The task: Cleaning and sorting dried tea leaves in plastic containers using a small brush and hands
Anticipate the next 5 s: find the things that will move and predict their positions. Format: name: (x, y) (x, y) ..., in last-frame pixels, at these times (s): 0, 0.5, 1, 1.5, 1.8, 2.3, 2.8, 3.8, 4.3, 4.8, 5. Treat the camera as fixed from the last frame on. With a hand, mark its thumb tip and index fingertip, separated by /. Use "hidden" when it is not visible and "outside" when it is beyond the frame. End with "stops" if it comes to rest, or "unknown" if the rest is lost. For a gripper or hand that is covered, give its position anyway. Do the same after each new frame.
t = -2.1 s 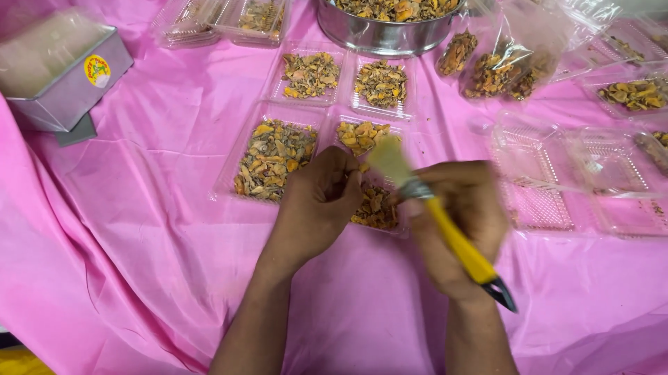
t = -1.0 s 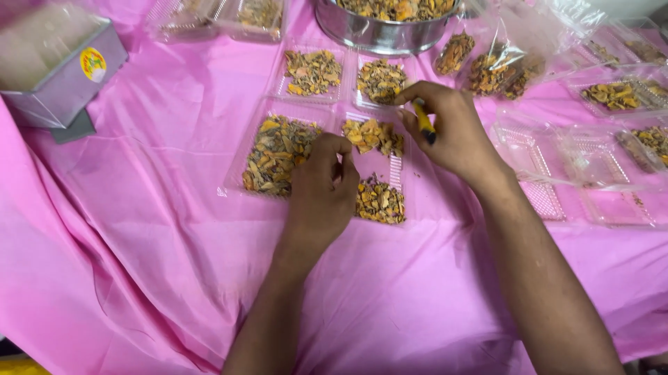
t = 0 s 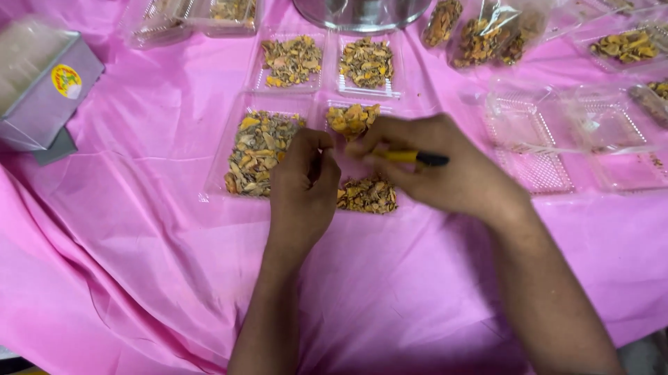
small yellow-handled brush: (395, 155) (397, 179) (367, 167) (422, 154) (421, 162) (442, 200) (435, 208) (400, 161) (406, 172) (448, 195) (422, 207)
small orange dried leaf piece: hidden hidden hidden (371, 163) (372, 168) (365, 171) (362, 170) (358, 169) (375, 173) (351, 155) (348, 152)
left hand: (325, 160)/(334, 155) (329, 157)/(335, 159) (324, 158)/(335, 155) (364, 173)/(367, 177) (365, 175)/(367, 186) (356, 179)/(347, 184) (349, 180)/(345, 178) (346, 178)/(345, 182) (368, 181)/(368, 185) (344, 166)/(345, 173) (340, 161)/(343, 166)
right hand: (370, 162)/(352, 154) (363, 177)/(348, 182) (334, 205)/(343, 193) (380, 170)/(383, 156) (379, 178)/(382, 166) (475, 213)/(424, 170) (442, 201)/(410, 185) (378, 178)/(371, 155) (378, 178)/(376, 175) (438, 191)/(429, 169) (409, 209)/(397, 192)

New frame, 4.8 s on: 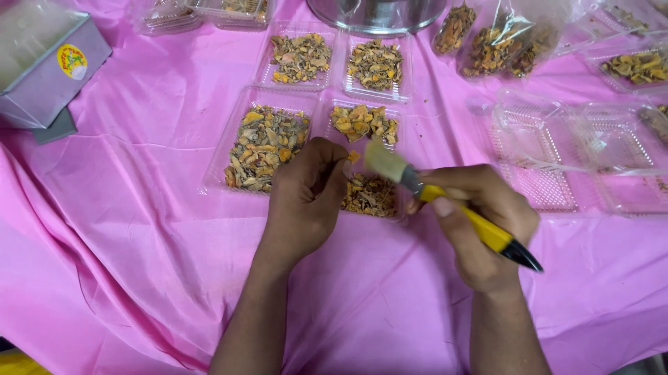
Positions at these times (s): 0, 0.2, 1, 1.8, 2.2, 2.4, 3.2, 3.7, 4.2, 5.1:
small yellow-handled brush: (449, 203) (421, 214) (402, 97) (397, 163) (408, 152) (426, 139) (442, 192) (442, 210) (444, 218) (414, 185)
thin tan dried leaf piece: hidden hidden hidden hidden (363, 181) (370, 166) (350, 149) (349, 151) (350, 150) (375, 183)
left hand: (345, 166)/(345, 174) (341, 161)/(343, 166) (317, 154)/(325, 150) (328, 159)/(332, 159) (336, 164)/(339, 168) (360, 184)/(363, 180) (343, 165)/(340, 177) (343, 163)/(339, 176) (343, 164)/(341, 178) (367, 189)/(376, 192)
right hand: (438, 199)/(431, 176) (408, 215)/(397, 196) (379, 100)/(370, 102) (390, 206)/(352, 200) (368, 186)/(366, 181) (375, 159)/(372, 154) (458, 197)/(440, 171) (458, 198)/(423, 183) (436, 194)/(406, 201) (385, 185)/(382, 174)

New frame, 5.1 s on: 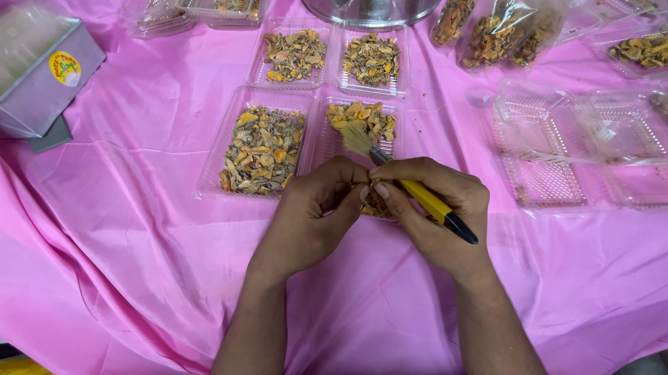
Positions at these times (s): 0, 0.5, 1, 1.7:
small yellow-handled brush: (410, 184) (446, 195) (419, 232) (365, 148)
thin tan dried leaf piece: (371, 183) (357, 173) (343, 160) (333, 161)
left hand: (362, 190)/(372, 193) (351, 183)/(349, 190) (339, 172)/(343, 176) (336, 174)/(331, 179)
right hand: (381, 185)/(377, 174) (436, 187)/(448, 158) (394, 223)/(383, 210) (336, 162)/(331, 154)

